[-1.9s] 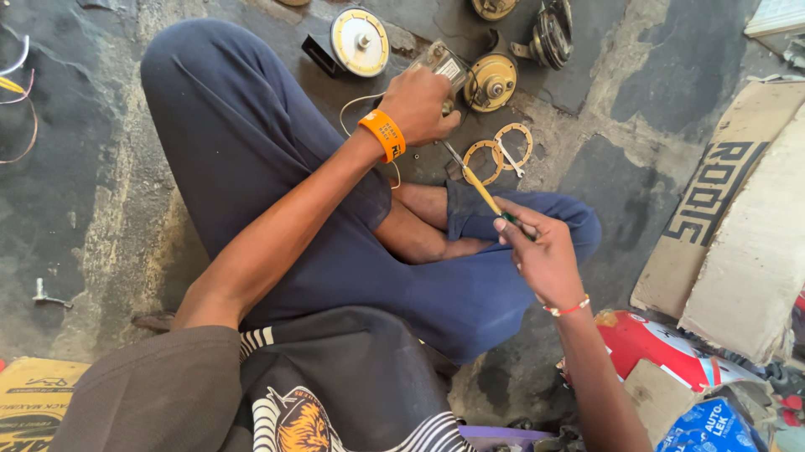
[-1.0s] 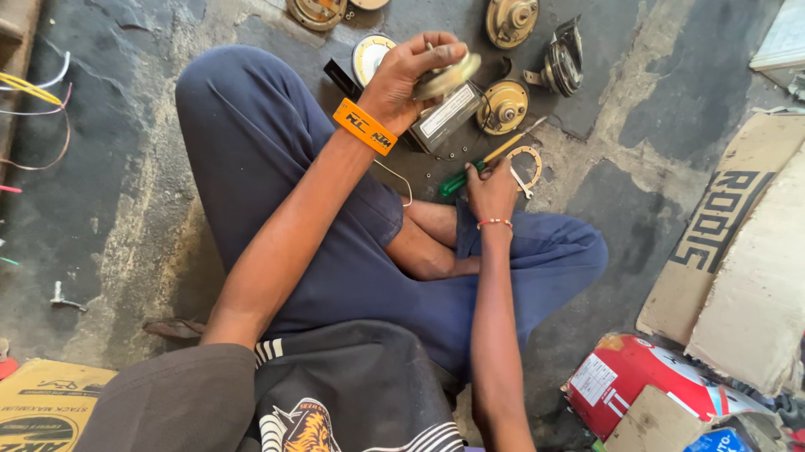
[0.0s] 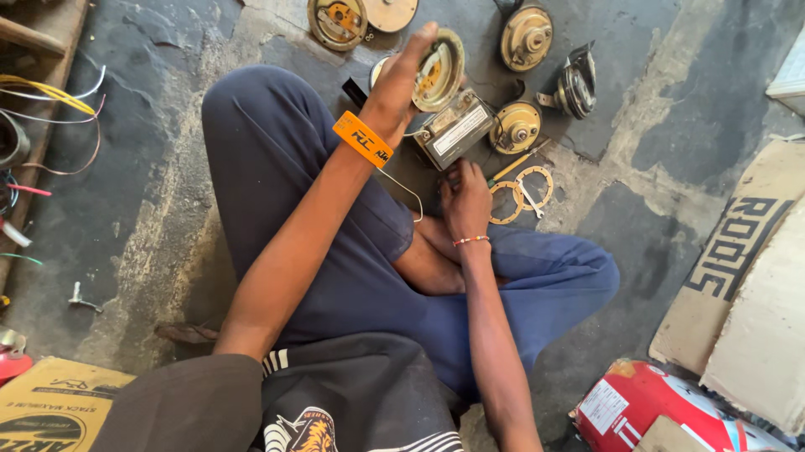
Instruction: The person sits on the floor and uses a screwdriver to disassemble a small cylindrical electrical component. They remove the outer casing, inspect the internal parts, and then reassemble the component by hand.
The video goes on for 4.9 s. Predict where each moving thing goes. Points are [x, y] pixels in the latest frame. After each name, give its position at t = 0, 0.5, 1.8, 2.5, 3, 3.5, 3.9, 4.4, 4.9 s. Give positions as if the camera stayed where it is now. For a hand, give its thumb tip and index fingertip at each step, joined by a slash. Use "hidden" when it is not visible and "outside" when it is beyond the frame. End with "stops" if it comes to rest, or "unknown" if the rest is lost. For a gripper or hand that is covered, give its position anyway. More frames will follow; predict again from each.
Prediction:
round brass horn housing with contact points: [435, 70] [404, 95] [404, 98] [403, 109] [406, 108] stops
thin black battery wire: hidden [485, 109] [503, 112] [513, 109] [515, 103] [514, 99] stops
left hand: [431, 29]/[456, 52] [407, 77]/[404, 60] [404, 135]/[402, 63] [400, 140]/[397, 71] [407, 143]/[399, 70] [402, 139]/[408, 70] stops
right hand: [444, 183]/[450, 174] [455, 169]/[458, 163] [481, 158]/[482, 152] [483, 156]/[483, 146] [472, 147]/[472, 138] [460, 137]/[464, 129] stops

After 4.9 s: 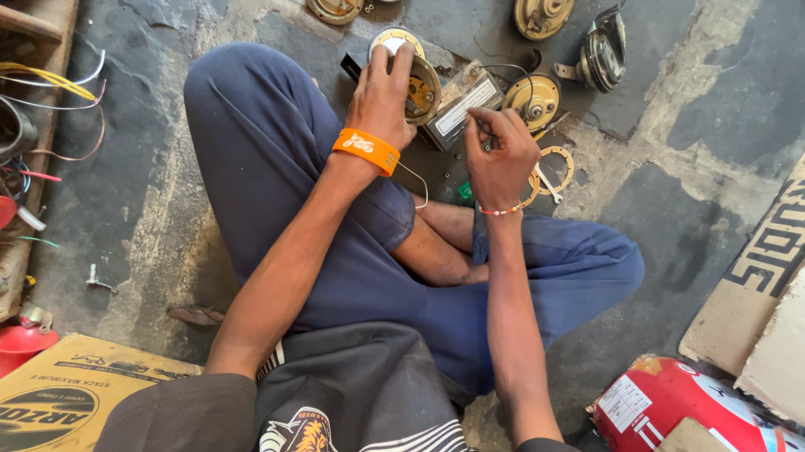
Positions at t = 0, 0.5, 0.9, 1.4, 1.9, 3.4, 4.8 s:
round brass horn housing with contact points: [415, 90] [416, 90] [413, 91] [413, 91] [431, 85] [519, 206] [421, 237]
thin black battery wire: [523, 70] [523, 71] [524, 70] [523, 73] [517, 96] hidden hidden
left hand: [406, 117]/[409, 45] [406, 119]/[410, 45] [405, 120]/[410, 46] [403, 119]/[408, 46] [439, 126]/[426, 39] [503, 199]/[539, 174] [416, 231]/[438, 213]
right hand: [469, 118]/[472, 110] [463, 118]/[466, 113] [467, 117]/[470, 112] [465, 118]/[468, 113] [486, 193]/[494, 166] [520, 251]/[544, 222] [605, 318]/[610, 306]

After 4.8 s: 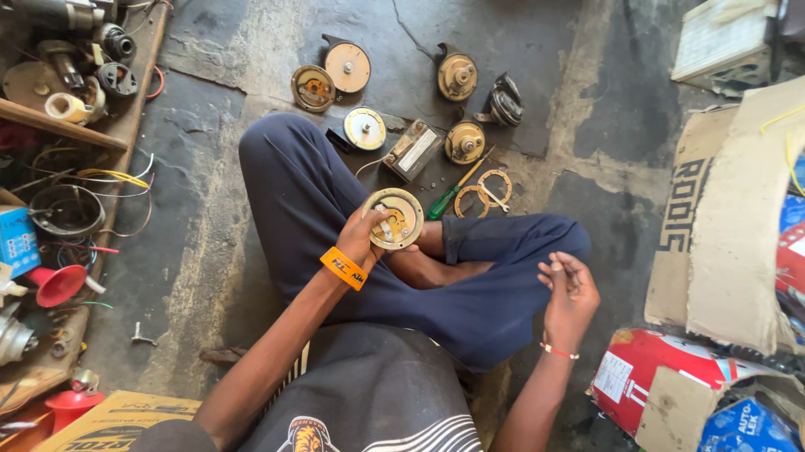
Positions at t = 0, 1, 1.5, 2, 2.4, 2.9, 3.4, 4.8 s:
round brass horn housing with contact points: [392, 218] [408, 193] [399, 157] [392, 115] [382, 166] [392, 180] [419, 203] [426, 217]
tan paper gasket ring: [472, 202] [472, 202] [472, 202] [472, 202] [468, 192] [498, 153] [419, 205] [427, 220]
left hand: [387, 212]/[402, 199] [399, 180]/[418, 165] [392, 149]/[404, 137] [382, 99]/[399, 98] [362, 147]/[388, 146] [361, 153]/[399, 155] [385, 168]/[427, 175] [416, 199]/[439, 195]
right hand: [555, 263]/[557, 254] [563, 241]/[559, 232] [532, 203]/[526, 195] [516, 197]/[511, 190] [481, 177]/[477, 170] [505, 169]/[505, 167] [451, 200]/[447, 195] [444, 210]/[447, 198]

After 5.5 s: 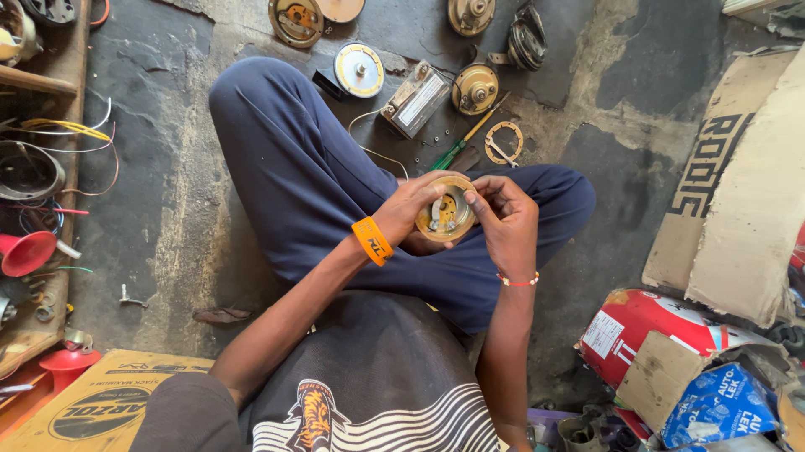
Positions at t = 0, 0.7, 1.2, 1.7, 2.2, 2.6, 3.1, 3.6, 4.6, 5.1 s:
round brass horn housing with contact points: [445, 208] [449, 214] [450, 214] [448, 222] [455, 229] [468, 236] [464, 237] [440, 207] [352, 22] [349, 17]
tan paper gasket ring: [445, 208] [449, 214] [450, 214] [448, 222] [454, 229] [467, 235] [463, 236] [439, 209] [347, 29] [349, 25]
left hand: [442, 187]/[462, 183] [440, 194]/[465, 193] [436, 193]/[466, 187] [435, 206]/[462, 198] [439, 212]/[467, 202] [456, 225]/[481, 209] [454, 224]/[483, 211] [432, 194]/[454, 181] outside outside
right hand: [467, 194]/[470, 188] [466, 195]/[472, 194] [470, 214]/[476, 187] [468, 226]/[470, 201] [477, 236]/[478, 208] [490, 242]/[491, 215] [485, 242]/[487, 215] [544, 182]/[545, 168] [456, 99]/[463, 84] [375, 18]/[371, 9]

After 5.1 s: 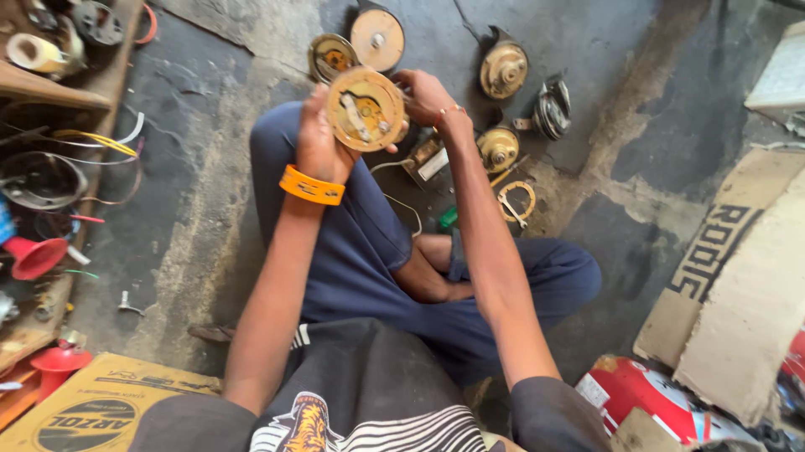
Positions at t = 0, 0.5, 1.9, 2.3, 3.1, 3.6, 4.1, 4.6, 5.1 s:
round brass horn housing with contact points: [365, 109] [449, 186] [545, 251] [538, 252] [554, 252] [509, 252] [512, 273] [575, 317] [553, 336]
tan paper gasket ring: [365, 109] [446, 183] [454, 209] stops
black horn body with shiny diaphragm disc: [382, 122] [382, 122] [382, 122] [398, 127] [502, 213] [472, 280] [456, 299] [465, 296] [469, 303]
left hand: [316, 79]/[373, 68] [418, 147]/[454, 149] [457, 218]/[444, 163] [403, 124]/[417, 92] [491, 247]/[524, 172] [478, 310]/[479, 245] [446, 272]/[472, 268] [452, 270]/[477, 274] [461, 279]/[481, 289]
right hand: [393, 86]/[390, 74] [452, 204]/[450, 161] [541, 279]/[565, 220] [542, 282]/[553, 221] [583, 279]/[556, 231] [538, 269]/[500, 236] [545, 293]/[508, 251] [610, 352]/[574, 289] [591, 367]/[557, 306]

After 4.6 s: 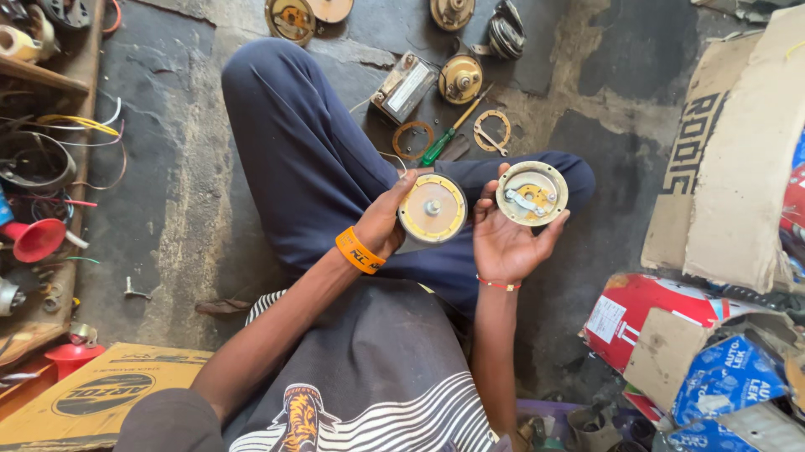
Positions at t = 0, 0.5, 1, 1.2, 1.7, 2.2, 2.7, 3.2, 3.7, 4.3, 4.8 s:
round brass horn housing with contact points: [532, 193] [515, 218] [517, 224] [509, 219] [484, 212] [496, 211] [508, 227] [509, 234] [472, 230] [432, 237] [432, 237]
black horn body with shiny diaphragm disc: [433, 208] [437, 215] [431, 217] [429, 216] [427, 222] [426, 233] [425, 235] [422, 235] [429, 239] [419, 243] [416, 243]
left hand: [410, 175]/[437, 179] [421, 184]/[444, 195] [417, 185]/[437, 201] [414, 185]/[434, 200] [417, 188]/[436, 207] [417, 199]/[431, 220] [416, 202]/[429, 219] [414, 203]/[430, 221] [425, 203]/[437, 230] [428, 197]/[453, 226] [429, 197]/[452, 231]
right hand: [569, 216]/[528, 169] [552, 233]/[516, 192] [557, 244]/[516, 199] [536, 244]/[509, 196] [477, 242]/[497, 181] [515, 233]/[499, 192] [553, 229]/[523, 197] [549, 252]/[513, 210] [460, 273]/[468, 209] [445, 276]/[424, 214] [443, 277]/[433, 208]

